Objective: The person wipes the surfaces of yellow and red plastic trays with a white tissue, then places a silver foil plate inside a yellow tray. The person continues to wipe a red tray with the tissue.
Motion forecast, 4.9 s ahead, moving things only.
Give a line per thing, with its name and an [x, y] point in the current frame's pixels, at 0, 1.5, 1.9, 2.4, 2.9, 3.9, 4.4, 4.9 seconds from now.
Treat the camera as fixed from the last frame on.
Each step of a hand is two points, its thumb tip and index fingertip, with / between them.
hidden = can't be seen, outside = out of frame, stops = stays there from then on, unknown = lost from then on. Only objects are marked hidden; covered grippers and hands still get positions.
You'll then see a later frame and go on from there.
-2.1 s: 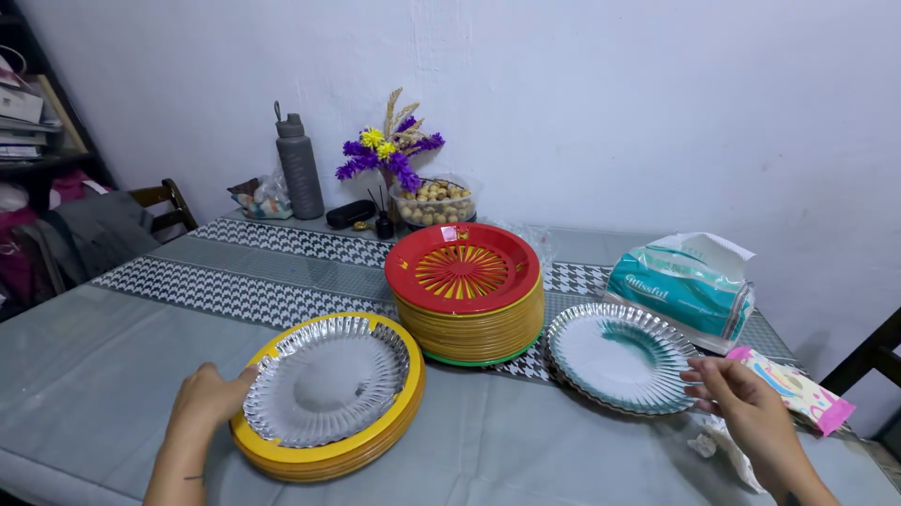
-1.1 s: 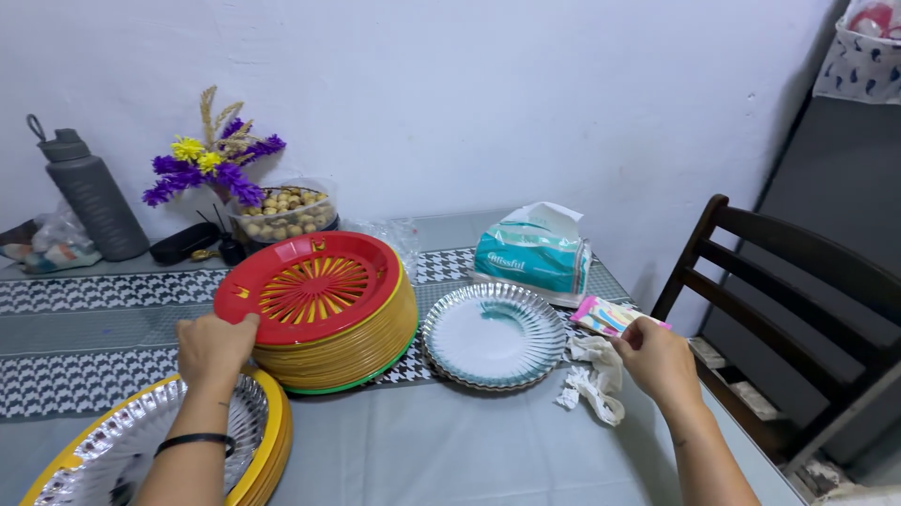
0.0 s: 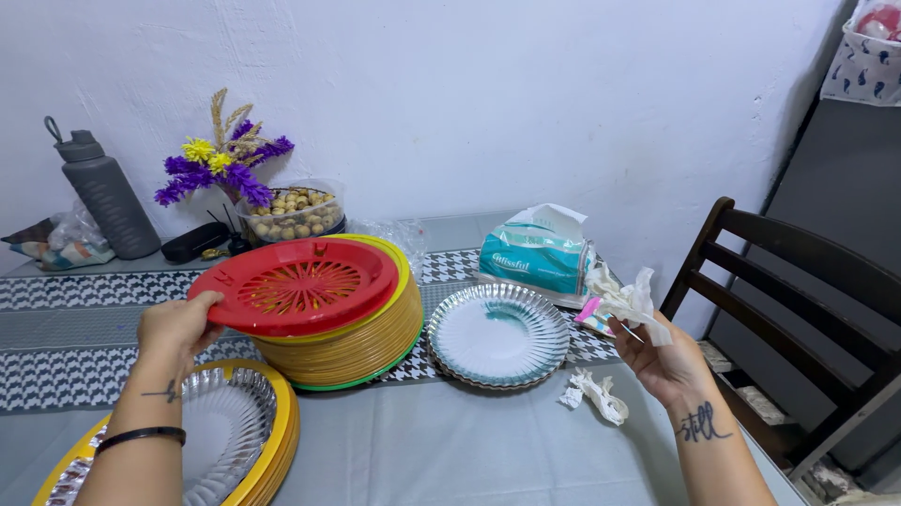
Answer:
red slotted plastic tray: [296, 285] [538, 392] [532, 391] [537, 385] [506, 376] [518, 399] [525, 404] [522, 411]
white wiping tissue: [632, 304] [409, 349] [405, 357] [400, 351] [552, 295] [510, 303] [502, 294] [492, 319]
left hand: [220, 294]/[216, 310] [446, 389]/[444, 363] [442, 388]/[442, 365] [446, 391]/[443, 366] [436, 386]/[432, 357] [445, 405]/[443, 361] [450, 408]/[447, 364] [440, 409]/[447, 363]
right hand: [645, 305]/[627, 310] [416, 387]/[403, 369] [421, 398]/[403, 378] [400, 400]/[395, 378] [556, 288]/[565, 270] [522, 306]/[517, 280] [499, 315]/[494, 290] [488, 326]/[493, 295]

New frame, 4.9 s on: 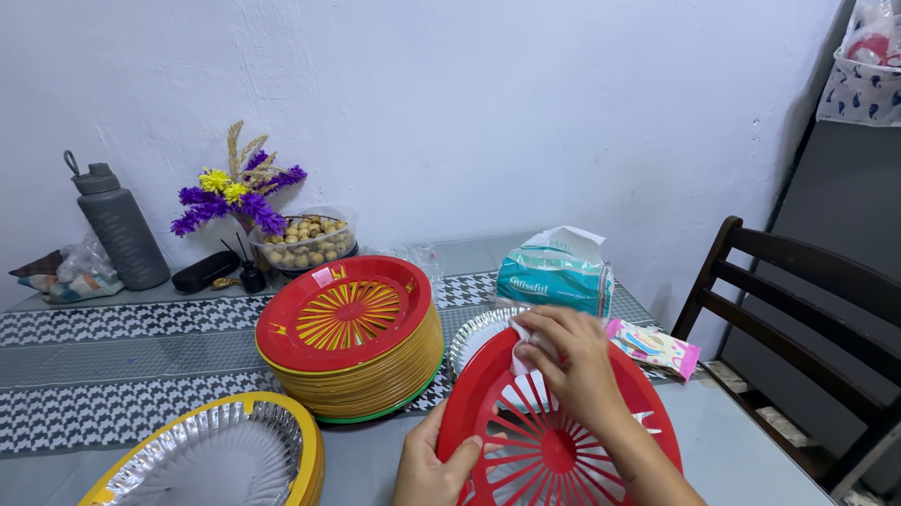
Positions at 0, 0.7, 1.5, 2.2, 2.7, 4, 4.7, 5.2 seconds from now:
red slotted plastic tray: [558, 439] [563, 454] [543, 414] [541, 410] [550, 405] [506, 394] [552, 401] [537, 420]
white wiping tissue: [525, 344] [548, 349] [462, 366] [492, 372] [454, 399] [433, 430] [579, 317] [596, 310]
left hand: [475, 438]/[479, 391] [483, 449]/[489, 399] [415, 409]/[441, 388] [443, 407]/[465, 394] [415, 396]/[443, 393] [402, 397]/[429, 397] [447, 421]/[453, 381] [463, 419]/[462, 391]
right hand: [522, 352]/[526, 320] [552, 324]/[549, 333] [481, 415]/[457, 353] [494, 375]/[497, 362] [462, 402]/[467, 391] [449, 463]/[439, 445] [577, 318]/[583, 304] [601, 315]/[608, 301]

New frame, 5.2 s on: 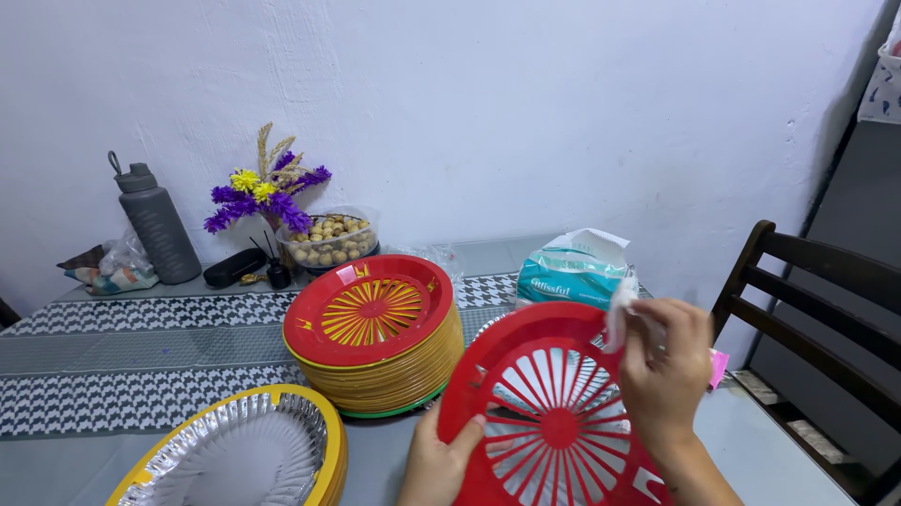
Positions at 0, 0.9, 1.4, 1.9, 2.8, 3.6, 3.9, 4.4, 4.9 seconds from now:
red slotted plastic tray: [558, 422] [582, 432] [554, 406] [563, 406] [571, 394] [567, 435] [562, 429] [557, 425] [594, 418]
white wiping tissue: [619, 312] [572, 302] [574, 323] [541, 329] [591, 320] [552, 367] [496, 390] [522, 367] [503, 357]
left hand: [482, 418]/[481, 391] [505, 445]/[505, 404] [488, 432]/[481, 381] [487, 432]/[477, 381] [494, 412]/[473, 365] [488, 432]/[493, 391] [489, 435]/[493, 394] [492, 444]/[493, 395] [502, 451]/[505, 391]
right hand: [625, 318]/[632, 304] [581, 347]/[570, 312] [586, 354]/[565, 319] [542, 361]/[530, 334] [591, 337]/[586, 307] [561, 384]/[545, 360] [511, 399]/[499, 382] [529, 382]/[519, 354] [532, 391]/[503, 360]

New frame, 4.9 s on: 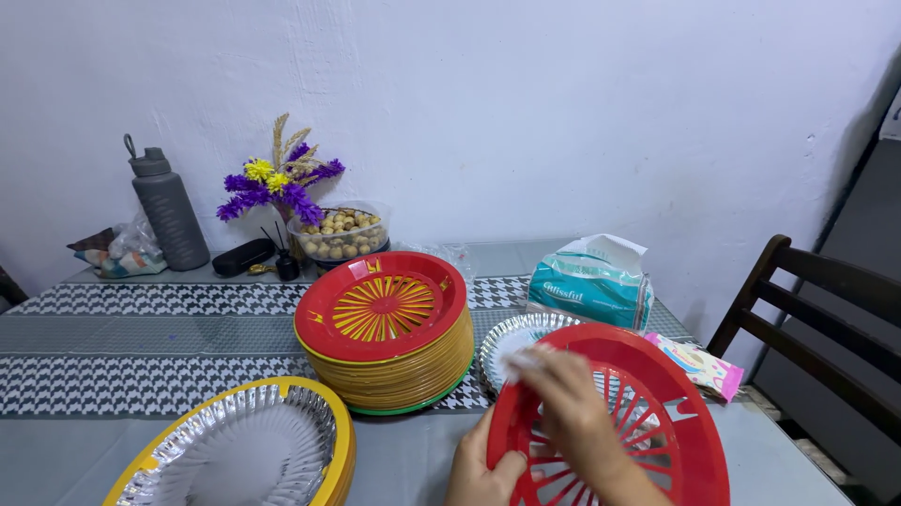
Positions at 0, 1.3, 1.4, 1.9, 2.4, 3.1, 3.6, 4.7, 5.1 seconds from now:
red slotted plastic tray: [608, 429] [591, 447] [591, 455] [589, 431] [583, 437] [573, 424] [568, 420] [573, 418] [591, 450]
white wiping tissue: [520, 363] [608, 317] [583, 328] [485, 415] [503, 403] [490, 405] [485, 410] [604, 331] [581, 351]
left hand: [513, 458]/[518, 397] [503, 441]/[506, 403] [505, 444]/[502, 395] [503, 449]/[492, 392] [500, 455]/[493, 384] [486, 456]/[485, 382] [458, 391]/[485, 391] [472, 404]/[493, 385] [502, 454]/[506, 429]
right hand: [547, 399]/[520, 365] [611, 350]/[597, 319] [593, 357]/[579, 326] [503, 435]/[487, 411] [520, 436]/[505, 416] [513, 428]/[507, 413] [497, 434]/[498, 424] [603, 346]/[619, 320] [591, 365]/[588, 330]

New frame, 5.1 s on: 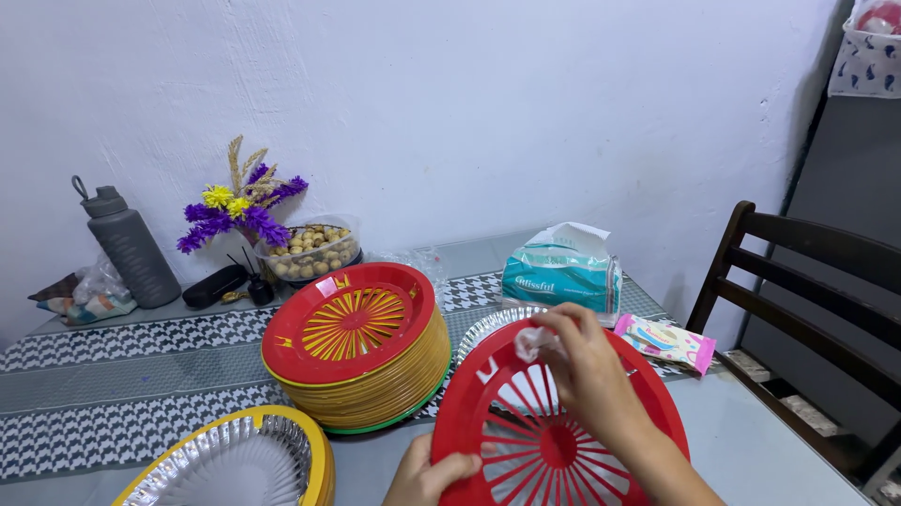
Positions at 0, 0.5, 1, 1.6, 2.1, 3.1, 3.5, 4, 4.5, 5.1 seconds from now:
red slotted plastic tray: [559, 439] [542, 429] [534, 429] [539, 435] [537, 434] [522, 420] [524, 418] [529, 412] [554, 425] [561, 421]
white wiping tissue: [534, 343] [487, 385] [465, 407] [482, 376] [473, 397] [453, 421] [527, 346] [446, 422] [495, 369] [480, 343]
left hand: [471, 456]/[477, 429] [468, 460]/[468, 395] [461, 451]/[461, 394] [458, 457]/[462, 407] [440, 429]/[453, 402] [402, 407]/[442, 405] [423, 410]/[456, 406] [415, 403]/[448, 412] [445, 414]/[468, 420] [479, 452]/[480, 396]
right hand: [545, 356]/[537, 322] [503, 396]/[490, 378] [486, 432]/[466, 411] [494, 417]/[475, 394] [481, 434]/[460, 409] [459, 460]/[438, 442] [532, 361]/[521, 346] [471, 456]/[447, 441] [512, 393]/[492, 378] [509, 385]/[471, 351]

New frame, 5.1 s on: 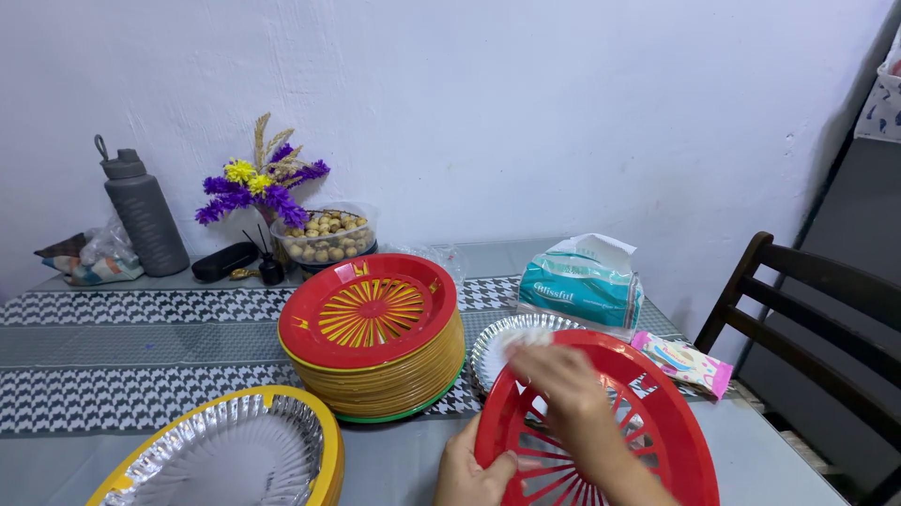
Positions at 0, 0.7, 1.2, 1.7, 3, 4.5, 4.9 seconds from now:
red slotted plastic tray: [595, 436] [594, 443] [605, 440] [586, 426] [598, 434] [552, 402] [540, 436]
white wiping tissue: [525, 346] [560, 333] [538, 348] [634, 318] [488, 387] [615, 348] [643, 332]
left hand: [507, 456]/[512, 400] [511, 458]/[516, 402] [514, 460]/[515, 408] [520, 448]/[506, 391] [505, 465]/[496, 399] [485, 451]/[466, 389] [463, 435]/[449, 386]
right hand: [550, 391]/[517, 352] [563, 360]/[554, 335] [549, 374]/[543, 352] [628, 333]/[631, 310] [514, 424]/[493, 397] [615, 351]/[616, 350] [651, 341]/[654, 333]

